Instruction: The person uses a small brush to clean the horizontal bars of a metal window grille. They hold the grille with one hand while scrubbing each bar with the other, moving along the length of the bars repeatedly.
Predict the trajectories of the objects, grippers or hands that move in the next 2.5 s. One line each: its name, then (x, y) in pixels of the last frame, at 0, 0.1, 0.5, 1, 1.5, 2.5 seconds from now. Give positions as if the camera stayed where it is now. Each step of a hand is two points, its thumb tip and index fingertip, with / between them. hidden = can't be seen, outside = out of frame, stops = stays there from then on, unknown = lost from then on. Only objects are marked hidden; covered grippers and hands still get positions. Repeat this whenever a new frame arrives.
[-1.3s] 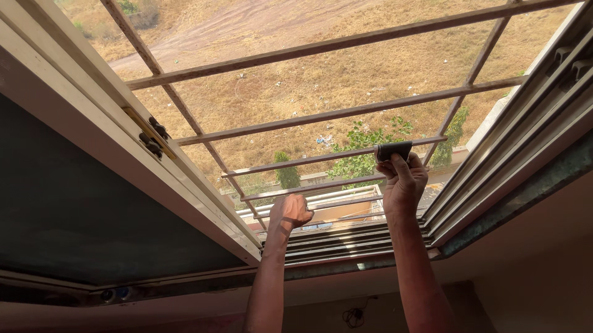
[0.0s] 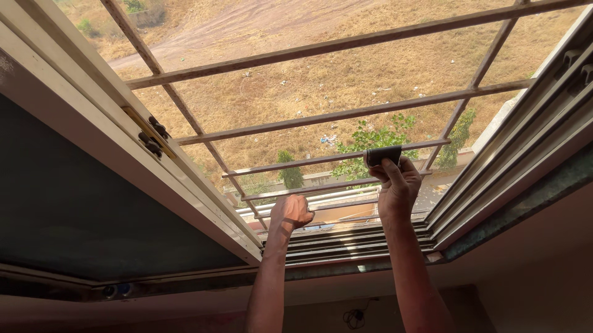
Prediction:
small black scrubbing pad: (384, 155) (387, 155) (368, 158) (341, 162) (400, 152) (352, 160)
right hand: (387, 160)/(388, 156) (390, 159)/(390, 156) (372, 160)/(372, 159) (347, 164)/(346, 163) (403, 156)/(402, 154) (357, 163)/(357, 163)

